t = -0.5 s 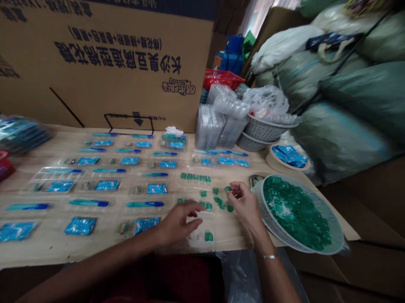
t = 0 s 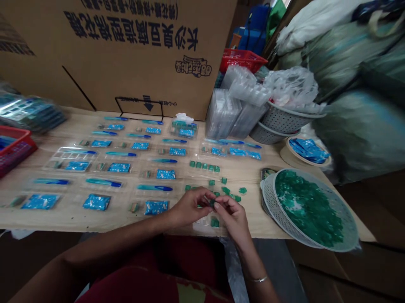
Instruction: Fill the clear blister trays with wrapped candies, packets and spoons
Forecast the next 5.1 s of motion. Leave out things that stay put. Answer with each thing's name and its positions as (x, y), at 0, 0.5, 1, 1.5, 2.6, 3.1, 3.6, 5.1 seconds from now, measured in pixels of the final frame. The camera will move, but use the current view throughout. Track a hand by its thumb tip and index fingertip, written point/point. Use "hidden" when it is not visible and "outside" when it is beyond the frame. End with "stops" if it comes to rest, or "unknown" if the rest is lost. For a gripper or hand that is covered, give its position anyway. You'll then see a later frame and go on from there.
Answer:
green wrapped candy: (212, 203) (211, 207) (209, 205) (211, 210) (212, 219) stops
green wrapped candy: hidden hidden hidden hidden (206, 208) (204, 206) (202, 209) (205, 218)
left hand: (214, 210)/(215, 202) (208, 210)/(213, 206) (207, 210)/(212, 205) (212, 213)/(206, 210) (204, 214)/(209, 209) (201, 208)/(206, 204) (199, 213)/(197, 208) (202, 200)/(198, 199)
right hand: (214, 203)/(215, 202) (214, 205)/(215, 203) (213, 209)/(213, 208) (214, 214)/(214, 210) (210, 212)/(208, 207) (205, 207)/(203, 204) (204, 213)/(206, 214) (231, 192)/(225, 188)

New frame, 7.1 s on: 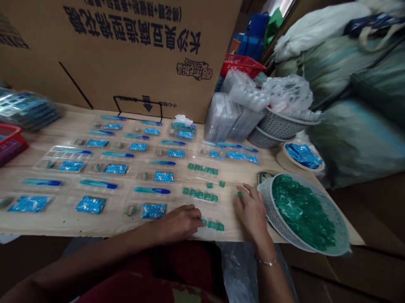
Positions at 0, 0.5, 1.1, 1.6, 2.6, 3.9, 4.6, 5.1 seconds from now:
clear blister tray for green candies: (208, 226) (208, 226) (208, 226) (208, 226) (208, 226) (184, 251) (149, 206) (138, 211)
clear tray with spoon and blue packet: (150, 202) (150, 202) (150, 202) (150, 202) (150, 202) (153, 213) (156, 213) (142, 221)
green wrapped candy: (211, 225) (211, 225) (211, 225) (211, 225) (211, 225) (193, 246) hidden hidden
green wrapped candy: (204, 223) (204, 223) (204, 223) (204, 223) (204, 223) (186, 239) hidden hidden
green wrapped candy: hidden hidden (195, 220) (195, 220) (195, 220) (177, 235) hidden hidden
green wrapped candy: (222, 183) (222, 183) (222, 199) (195, 208) hidden hidden hidden hidden
left hand: (195, 228)/(197, 232) (194, 228)/(187, 233) (195, 227)/(198, 221) (192, 215)/(191, 208) (185, 219)/(187, 225) (154, 244)/(160, 226) (137, 205)/(138, 192) (131, 206)/(135, 196)
right hand: (235, 198)/(230, 193) (237, 188)/(232, 181) (225, 200)/(223, 197) (197, 215)/(193, 211) (221, 188)/(217, 188) (213, 245)/(206, 238) (172, 203)/(170, 196) (144, 246)/(146, 205)

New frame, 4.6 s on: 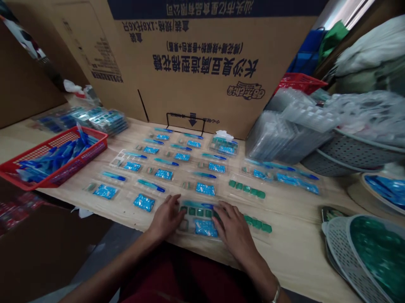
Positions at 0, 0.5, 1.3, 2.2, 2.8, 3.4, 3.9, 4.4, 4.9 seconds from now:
clear blister tray for green candies: (199, 214) (187, 216) (219, 134) (226, 130) (226, 140) stops
clear blister tray for green candies: (254, 223) (254, 223) (254, 223) (254, 223) (254, 223) (257, 240) (244, 224) (204, 194) (198, 197)
clear tray with spoon and blue packet: (200, 222) (187, 227) (220, 140) (225, 135) (226, 146) stops
clear tray with spoon and blue packet: (202, 184) (202, 184) (202, 184) (202, 192) (203, 198) (207, 201) (205, 197) (205, 204) (201, 205)
left hand: (183, 209)/(183, 196) (178, 209)/(179, 200) (174, 198)/(173, 188) (191, 213)/(197, 197) (193, 214)/(197, 209) (211, 229)/(216, 218) (222, 235)/(232, 231) (190, 190)/(191, 179) (190, 193)/(189, 181)
right hand: (216, 216)/(213, 208) (188, 253)/(191, 211) (221, 148)/(220, 131) (226, 139)/(228, 123) (247, 181)/(241, 178) (273, 267)/(271, 247) (261, 247)/(257, 235) (218, 196)/(219, 184) (205, 224)/(200, 192)

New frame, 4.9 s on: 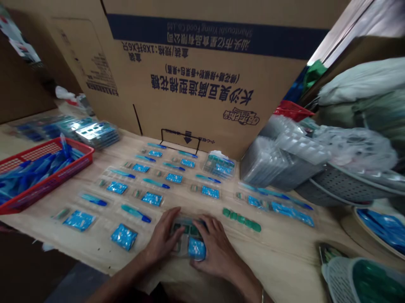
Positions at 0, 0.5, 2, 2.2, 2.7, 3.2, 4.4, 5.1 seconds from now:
clear blister tray for green candies: (188, 230) (216, 159) (222, 161) (222, 161) (222, 161) (222, 161) hidden hidden
clear blister tray for green candies: (242, 220) (242, 220) (225, 261) (212, 245) (199, 214) (200, 205) (221, 158) (221, 158)
clear tray with spoon and blue packet: (191, 242) (217, 164) (221, 167) (221, 167) (221, 167) (221, 167) hidden hidden
clear tray with spoon and blue packet: (207, 187) (207, 187) (207, 187) (207, 187) (201, 224) (202, 216) (221, 163) (221, 163)
clear tray with spoon and blue packet: (253, 197) (253, 197) (253, 197) (253, 197) (253, 197) (253, 197) (252, 191) (227, 200)
clear tray with spoon and blue packet: (280, 204) (280, 204) (280, 204) (280, 204) (280, 204) (280, 204) (280, 204) (279, 218)
left hand: (179, 225)/(180, 209) (176, 225)/(177, 209) (206, 262)/(222, 259) (195, 249)/(208, 243) (186, 212)/(187, 197) (179, 208)/(178, 195) (188, 210)/(186, 198) (216, 222)/(221, 204)
right hand: (194, 267)/(191, 223) (216, 169)/(220, 154) (234, 291)/(229, 265) (227, 270)/(216, 260) (213, 211)/(210, 205) (205, 229)/(202, 197) (250, 185)/(248, 179) (282, 236)/(269, 218)

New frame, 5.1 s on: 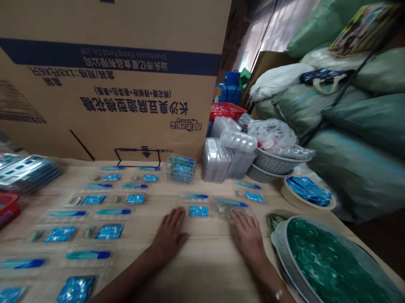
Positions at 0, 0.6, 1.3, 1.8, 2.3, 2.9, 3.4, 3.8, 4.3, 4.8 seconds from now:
clear tray with spoon and blue packet: (196, 206) (181, 258) (202, 234) stops
clear tray with spoon and blue packet: (233, 210) (249, 250) stops
clear tray with spoon and blue packet: (252, 193) (252, 197) (247, 211) stops
clear tray with spoon and blue packet: (80, 276) (80, 276) (77, 296) outside (134, 249) (158, 218) (175, 211) (174, 205) stops
clear tray with spoon and blue packet: (109, 224) (109, 224) (109, 224) (121, 240) (195, 212) (201, 211) (211, 206) stops
stack of empty clear blister trays: (239, 141) (239, 141) (239, 141) (239, 141) (239, 141) (239, 141) (239, 141) (235, 141) (262, 219) (227, 300)
left hand: (184, 234)/(186, 214) (169, 289)/(174, 253) outside/(100, 272) outside/(96, 286) (145, 273)/(148, 236) (167, 232)/(169, 213) (179, 222)/(185, 205) (175, 244)/(168, 214) (193, 264)/(201, 241) (187, 256)/(192, 239)
right hand: (239, 226)/(228, 212) (235, 200)/(239, 195) (141, 252)/(134, 251) (137, 251)/(131, 257) (208, 221)/(208, 225) (203, 253)/(199, 236) (223, 210)/(218, 203) (244, 154)/(243, 143) (277, 250)/(282, 235) outside

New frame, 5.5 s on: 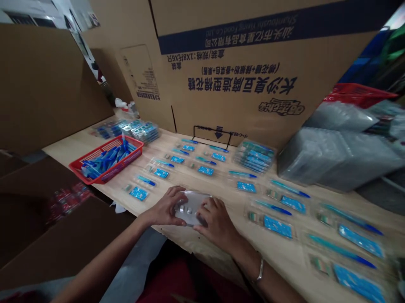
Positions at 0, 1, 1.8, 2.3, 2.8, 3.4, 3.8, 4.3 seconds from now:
stack of empty clear blister trays: (192, 207) (193, 206) (195, 205) (193, 205) (193, 206) (189, 206) (188, 203) (195, 196)
empty clear blister tray: hidden hidden (252, 254) (243, 271) hidden hidden hidden hidden
empty clear blister tray: hidden hidden hidden hidden hidden hidden (197, 199) (219, 227)
left hand: (186, 227)/(188, 202) (186, 221)/(190, 193) (198, 222)/(199, 206) (196, 220)/(198, 203) (191, 226)/(196, 204) (192, 220)/(195, 204) (186, 224)/(196, 198) (176, 203)/(187, 185)
right hand: (194, 227)/(198, 217) (193, 219)/(195, 221) (272, 253)/(267, 254) (208, 227)/(209, 226) (264, 268)/(253, 252) (198, 222)/(199, 223) (194, 218)/(195, 221) (237, 243)/(231, 246)

